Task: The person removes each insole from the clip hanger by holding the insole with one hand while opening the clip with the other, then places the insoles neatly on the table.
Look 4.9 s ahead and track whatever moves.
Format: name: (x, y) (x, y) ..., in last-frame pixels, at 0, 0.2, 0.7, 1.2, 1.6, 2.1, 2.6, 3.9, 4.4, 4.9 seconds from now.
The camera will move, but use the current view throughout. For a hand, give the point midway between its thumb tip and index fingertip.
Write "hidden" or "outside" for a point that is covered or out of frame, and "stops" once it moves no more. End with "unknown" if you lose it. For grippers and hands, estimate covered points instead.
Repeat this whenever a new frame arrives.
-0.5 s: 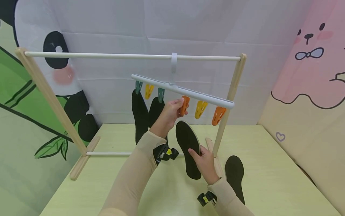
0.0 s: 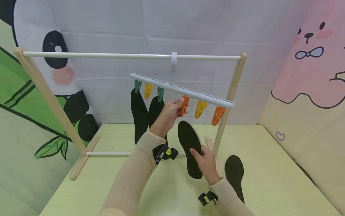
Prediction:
black insole: (191, 149) (191, 150) (193, 149) (195, 149) (196, 150) (199, 150) (201, 151) (211, 154) (214, 155) (220, 157)
right hand: (186, 150) (187, 152) (189, 152) (191, 152) (191, 151) (194, 152) (196, 150) (206, 156) (210, 157) (216, 159)

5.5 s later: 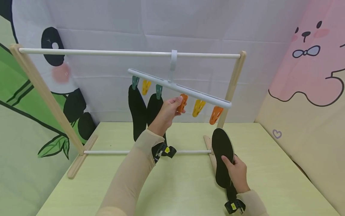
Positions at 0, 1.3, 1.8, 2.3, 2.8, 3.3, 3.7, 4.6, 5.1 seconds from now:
black insole: (223, 157) (228, 160) (229, 160) (230, 161) (231, 161) (232, 161) (233, 162) (233, 164) (234, 167)
right hand: (219, 158) (224, 160) (225, 161) (226, 162) (227, 163) (227, 161) stops

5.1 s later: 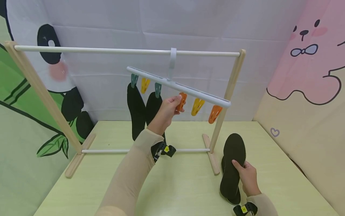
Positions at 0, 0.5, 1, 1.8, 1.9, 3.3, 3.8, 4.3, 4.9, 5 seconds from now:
black insole: (233, 165) (233, 167) (235, 168) (237, 170) (237, 170) (234, 174) (233, 176) (233, 178) stops
right hand: (228, 159) (228, 161) (231, 160) (232, 162) (232, 162) (228, 167) (227, 170) stops

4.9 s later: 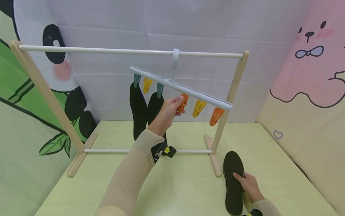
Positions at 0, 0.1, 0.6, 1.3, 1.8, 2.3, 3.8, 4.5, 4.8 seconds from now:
black insole: (154, 109) (154, 109) (154, 109) (154, 109) (154, 109) (154, 109) (154, 109) (170, 124) (170, 125)
left hand: (180, 99) (180, 99) (180, 99) (180, 99) (182, 99) (181, 99) (165, 95) stops
right hand: (229, 174) (228, 174) (229, 175) (232, 177) (236, 176) (238, 178) (224, 172) (223, 172) (221, 172)

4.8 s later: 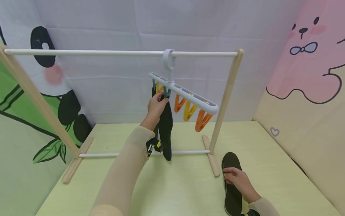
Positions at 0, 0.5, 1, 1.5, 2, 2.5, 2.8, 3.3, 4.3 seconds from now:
black insole: (166, 127) (174, 132) (175, 140) (173, 139) (176, 143) (175, 145) (175, 145) (175, 145) (175, 149)
left hand: (162, 96) (165, 99) (166, 102) (163, 102) (163, 104) (161, 97) stops
right hand: (219, 172) (210, 170) (198, 163) (182, 160) (177, 157) (177, 158) (177, 158) (177, 159) (174, 147)

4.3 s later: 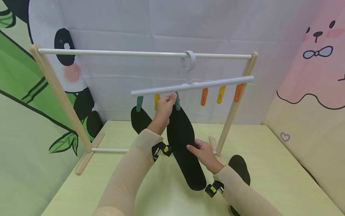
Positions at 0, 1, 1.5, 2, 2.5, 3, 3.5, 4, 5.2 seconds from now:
black insole: (183, 147) (184, 148) (186, 148) (187, 150) (187, 150) (188, 150) (189, 150) (189, 151) (198, 152)
right hand: (182, 145) (183, 146) (184, 146) (185, 148) (185, 149) (186, 149) (187, 149) (188, 150) (196, 150)

